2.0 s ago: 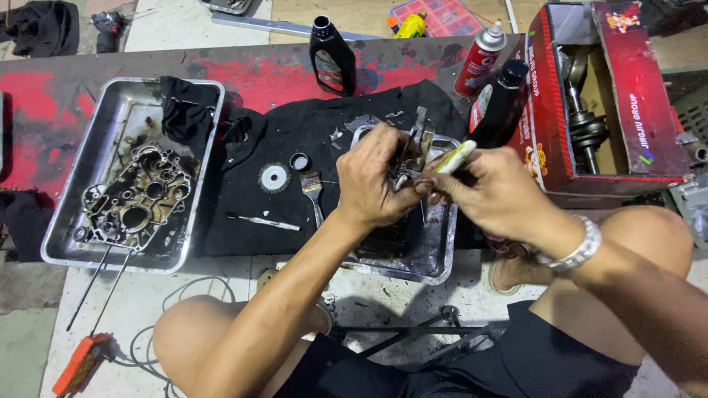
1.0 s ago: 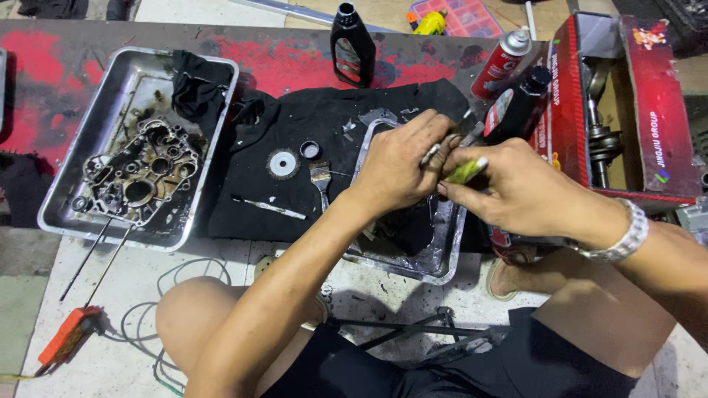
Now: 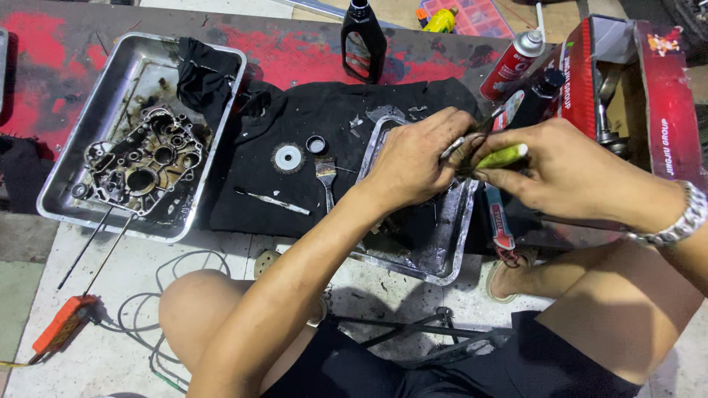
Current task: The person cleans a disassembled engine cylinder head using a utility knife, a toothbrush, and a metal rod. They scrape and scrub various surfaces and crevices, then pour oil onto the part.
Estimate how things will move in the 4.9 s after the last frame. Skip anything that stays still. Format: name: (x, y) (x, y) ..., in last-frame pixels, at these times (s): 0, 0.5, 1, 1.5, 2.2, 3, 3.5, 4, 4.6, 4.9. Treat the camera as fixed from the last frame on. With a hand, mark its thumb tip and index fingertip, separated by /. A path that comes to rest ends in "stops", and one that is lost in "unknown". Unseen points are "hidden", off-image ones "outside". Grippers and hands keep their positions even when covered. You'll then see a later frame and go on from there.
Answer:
metal engine casing with long studs: (418, 208) (422, 200) (425, 199) (423, 170) (419, 159) (428, 154) (377, 221) (362, 248) (374, 245) (376, 241)
green and white toothbrush: (489, 160) (503, 130) (487, 133) (577, 71) (486, 156) (450, 188) (483, 184) (447, 223) (432, 214) (429, 205)
left hand: (468, 148)/(472, 126) (465, 140)/(463, 126) (467, 138)/(458, 128) (420, 122)/(418, 121) (372, 88)/(373, 102) (391, 87)/(390, 100) (339, 95)/(341, 113) (323, 138)/(326, 150) (344, 131)/(345, 144) (344, 129)/(346, 143)
right hand: (485, 181)/(474, 166) (486, 155)/(479, 141) (476, 152)/(479, 128) (597, 86)/(578, 89) (491, 171)/(490, 151) (459, 209)/(462, 190) (485, 196)/(481, 185) (455, 231)/(448, 213) (448, 224)/(441, 208) (445, 213)/(435, 203)

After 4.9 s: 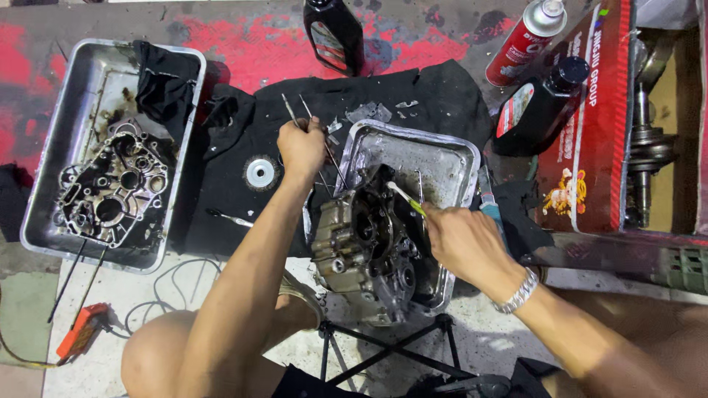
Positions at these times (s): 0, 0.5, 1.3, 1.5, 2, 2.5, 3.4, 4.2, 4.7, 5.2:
metal engine casing with long studs: (361, 245) (369, 241) (370, 213) (373, 204) (378, 205) (369, 206) (323, 261) (327, 266) stops
green and white toothbrush: (418, 208) (429, 190) (479, 195) (493, 169) (503, 121) (488, 119) stops
black oil bottle with red label: (535, 111) (535, 111) (535, 111) (535, 111) (574, 94) (596, 83) outside outside outside outside
left hand: (317, 117)/(322, 132) (322, 112)/(329, 129) (327, 114)/(326, 125) (329, 135)/(328, 140) (320, 135)/(324, 142) (330, 137)/(331, 141) (310, 159)/(300, 148) (336, 172)/(323, 159) (343, 174)/(330, 162) (342, 175)/(332, 159)
right hand: (433, 222)/(424, 206) (451, 201)/(438, 186) (491, 216)/(486, 195) (501, 190)/(499, 167) (527, 120)/(593, 105) (576, 74)/(627, 64) (468, 293)/(493, 219) (457, 305)/(489, 222) (463, 294)/(496, 218) (445, 280)/(488, 221)

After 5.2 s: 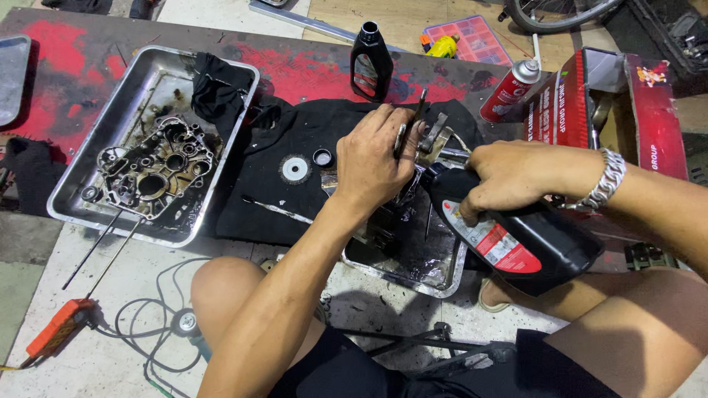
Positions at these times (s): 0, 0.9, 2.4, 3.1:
metal engine casing with long studs: (396, 199) (403, 196) (403, 182) (397, 189)
black oil bottle with red label: (513, 230) (530, 221) (529, 240) (529, 274)
left hand: (421, 127)/(415, 118) (422, 127)/(414, 122) (395, 101)/(390, 98) (395, 101)/(386, 95)
right hand: (468, 220)/(488, 190) (487, 208)/(506, 182) (485, 228)/(503, 203) (469, 259)/(488, 227)

